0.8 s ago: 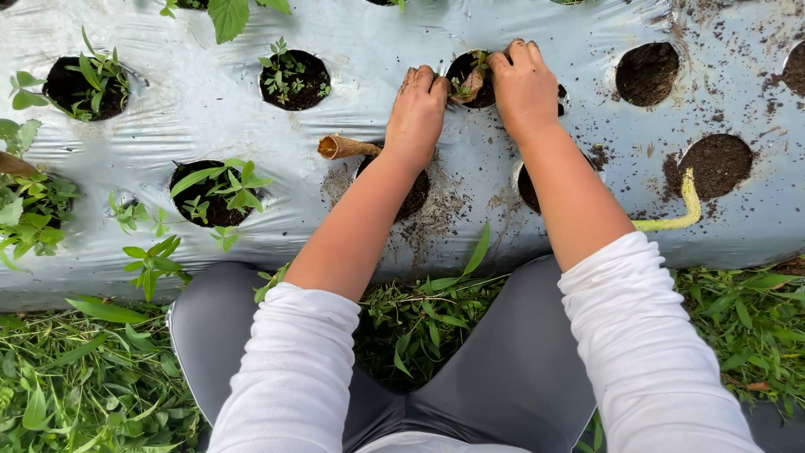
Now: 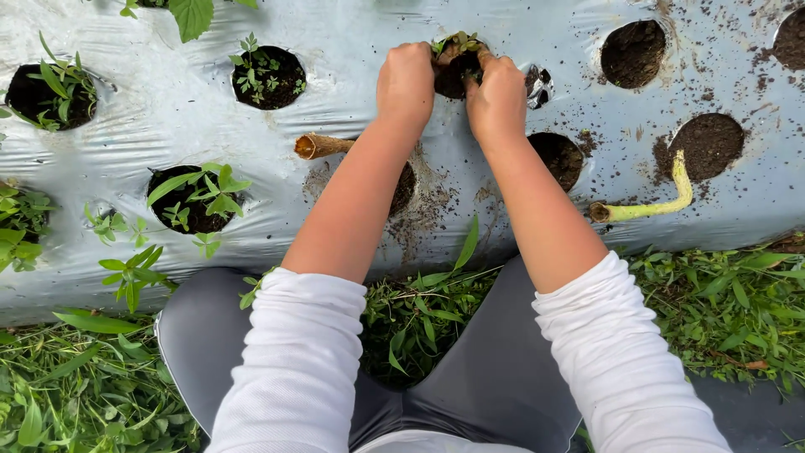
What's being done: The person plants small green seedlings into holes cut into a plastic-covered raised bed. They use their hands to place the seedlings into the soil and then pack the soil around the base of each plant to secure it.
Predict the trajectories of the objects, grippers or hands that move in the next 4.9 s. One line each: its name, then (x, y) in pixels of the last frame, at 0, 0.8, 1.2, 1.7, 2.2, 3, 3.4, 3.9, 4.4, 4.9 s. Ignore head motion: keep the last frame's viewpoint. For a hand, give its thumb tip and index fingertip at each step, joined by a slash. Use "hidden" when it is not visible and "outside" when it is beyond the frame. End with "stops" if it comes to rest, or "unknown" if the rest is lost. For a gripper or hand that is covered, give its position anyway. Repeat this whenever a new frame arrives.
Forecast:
small green seedlings with soil: (467, 44) (500, 73) (515, 90) (466, 43) (517, 68) (472, 55) (463, 43) (542, 69) (476, 68) (482, 64)
dry brown leaf with green sprig: (444, 54) (465, 33) (494, 33) (418, 96) (430, 111) (447, 133) (448, 132) (455, 119) (462, 106) (439, 119)
left hand: (418, 66)/(422, 71) (439, 68)/(443, 67) (459, 63)/(466, 45) (419, 126)/(413, 115) (473, 73)/(475, 68) (415, 126)/(410, 89) (420, 121)/(410, 103) (475, 56)/(468, 33) (435, 104)/(443, 72) (410, 129)/(402, 90)
right hand: (476, 84)/(482, 57) (496, 82)/(495, 77) (506, 103)/(512, 88) (482, 53)/(479, 32) (513, 76)/(517, 62) (480, 64)/(476, 30) (476, 54)/(468, 26) (535, 69)/(537, 60) (482, 61)/(470, 49) (466, 41)/(457, 31)

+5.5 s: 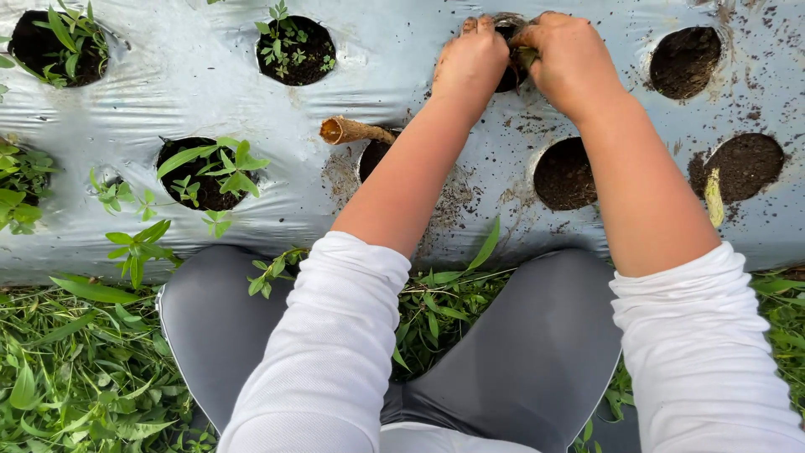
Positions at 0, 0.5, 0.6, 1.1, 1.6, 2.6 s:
small green seedlings with soil: (526, 55) (548, 39) (533, 58) (515, 63) (496, 68) hidden
dry brown leaf with green sprig: (482, 73) (497, 39) (501, 51) (478, 71) (455, 92) (474, 90)
left hand: (481, 47)/(479, 41) (459, 45)/(460, 46) (455, 54)/(461, 53) (460, 76)/(468, 61) (430, 74)/(442, 70) (443, 90)/(448, 83)
right hand: (543, 60)/(518, 42) (561, 48)/(541, 26) (551, 67)/(534, 44) (510, 81)/(495, 70) (522, 75)/(500, 57) (501, 65)/(487, 45)

